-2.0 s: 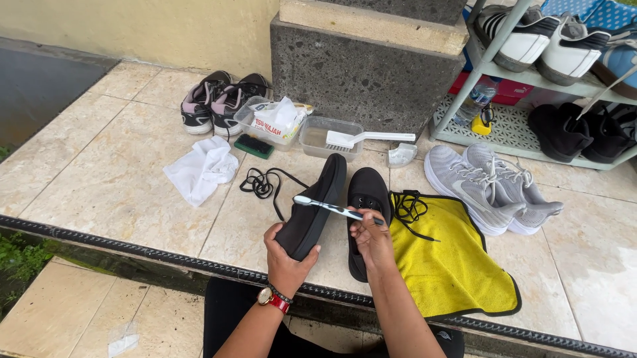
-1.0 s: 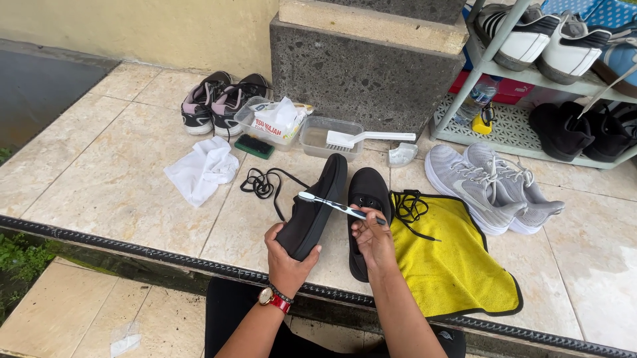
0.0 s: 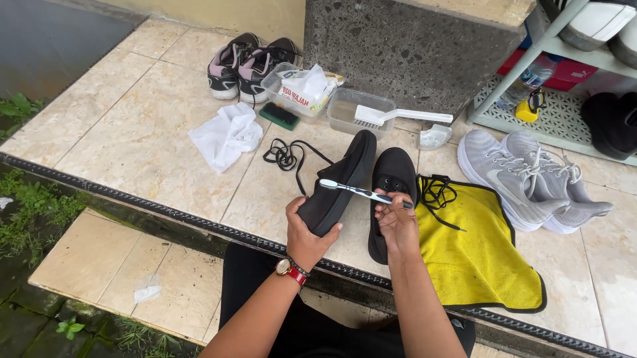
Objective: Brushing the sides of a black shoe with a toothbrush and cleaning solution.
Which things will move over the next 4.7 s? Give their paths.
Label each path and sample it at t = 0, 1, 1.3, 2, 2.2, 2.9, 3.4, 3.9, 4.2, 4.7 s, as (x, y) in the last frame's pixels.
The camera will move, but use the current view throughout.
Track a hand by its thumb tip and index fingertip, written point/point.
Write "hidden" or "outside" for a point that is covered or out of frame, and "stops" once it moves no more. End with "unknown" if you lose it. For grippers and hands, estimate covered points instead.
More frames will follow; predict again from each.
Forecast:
white and black toothbrush: (366, 194) (370, 202) (369, 199) (389, 188) (385, 195) (386, 185) (382, 192) (379, 192) (377, 194) (385, 182)
left hand: (339, 223)/(304, 199) (339, 226)/(305, 201) (337, 225)/(304, 202) (339, 212)/(329, 202) (330, 205)/(324, 182) (322, 195)/(327, 201) (325, 195)/(329, 203) (348, 207)/(347, 213) (346, 210)/(348, 215) (328, 197)/(331, 204)
right hand: (400, 198)/(391, 197) (403, 192)/(398, 192) (402, 193)/(399, 192) (413, 196)/(408, 191) (414, 198)/(407, 195) (412, 196)/(405, 194) (411, 196)/(404, 195) (407, 198)/(402, 194) (406, 197)/(401, 194) (410, 196)/(406, 188)

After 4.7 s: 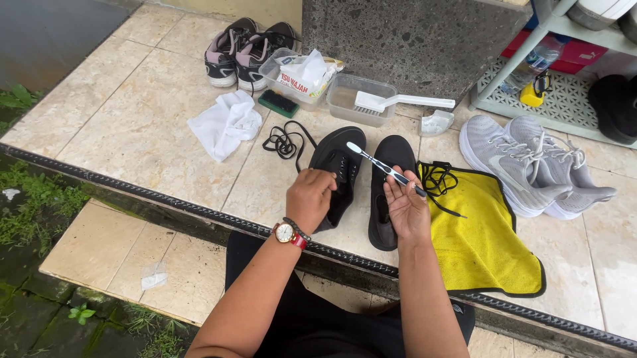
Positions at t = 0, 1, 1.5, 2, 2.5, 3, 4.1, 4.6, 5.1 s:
black canvas shoe: (336, 176) (340, 179) (336, 181) (338, 182) (338, 181) (337, 180) (339, 186) (336, 189) (328, 191)
white and black toothbrush: (386, 169) (391, 165) (383, 169) (385, 169) (396, 167) (383, 172) (386, 176) (381, 180) (376, 179)
left hand: (328, 184)/(331, 191) (327, 192)/(327, 164) (310, 191)/(313, 166) (308, 193)/(312, 170) (308, 194)/(311, 171) (307, 195)/(311, 171) (306, 197)/(313, 173) (305, 198)/(313, 177) (316, 205)/(324, 176)
right hand: (411, 183)/(407, 175) (414, 182)/(409, 171) (406, 182)/(401, 174) (408, 184)/(406, 176) (419, 183)/(419, 179) (407, 183)/(407, 180) (411, 185)/(411, 184) (400, 188)/(406, 187) (389, 184)/(396, 182)

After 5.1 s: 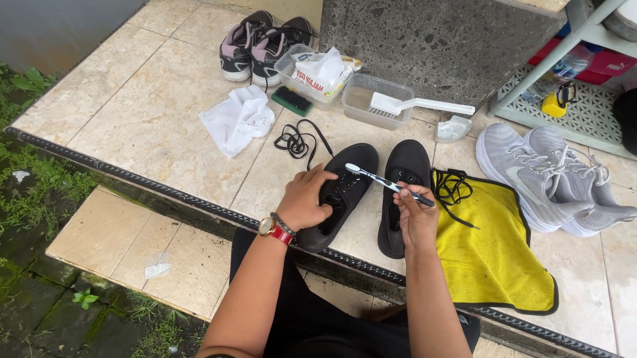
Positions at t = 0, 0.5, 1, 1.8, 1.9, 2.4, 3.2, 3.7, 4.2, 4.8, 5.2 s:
white and black toothbrush: (389, 184) (398, 190) (415, 191) (386, 180) (396, 181) (401, 178) (412, 185) (387, 170) (406, 172) (377, 169) (414, 168)
left hand: (326, 207)/(336, 178) (331, 191)/(346, 185) (329, 187)/(342, 186) (331, 190)/(349, 187) (329, 189)/(346, 186) (327, 189)/(348, 186) (331, 189)/(351, 187) (330, 186)/(348, 183) (332, 188)/(352, 185) (338, 185)/(353, 183) (342, 185)/(355, 182)
right hand: (402, 190)/(409, 188) (416, 194)/(425, 197) (433, 194)/(436, 195) (402, 189)/(403, 186) (415, 189)/(415, 185) (421, 182)/(421, 179) (427, 193)/(432, 188) (399, 175)/(404, 171) (418, 176)/(423, 171) (389, 171)/(394, 166) (428, 166)/(434, 164)

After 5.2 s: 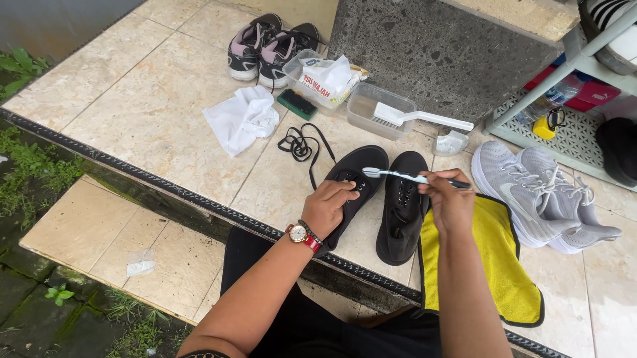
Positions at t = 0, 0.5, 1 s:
white and black toothbrush: (415, 178) (417, 181) (387, 179)
right hand: (430, 177)/(435, 176) (432, 182)/(438, 179) (400, 183)/(406, 181)

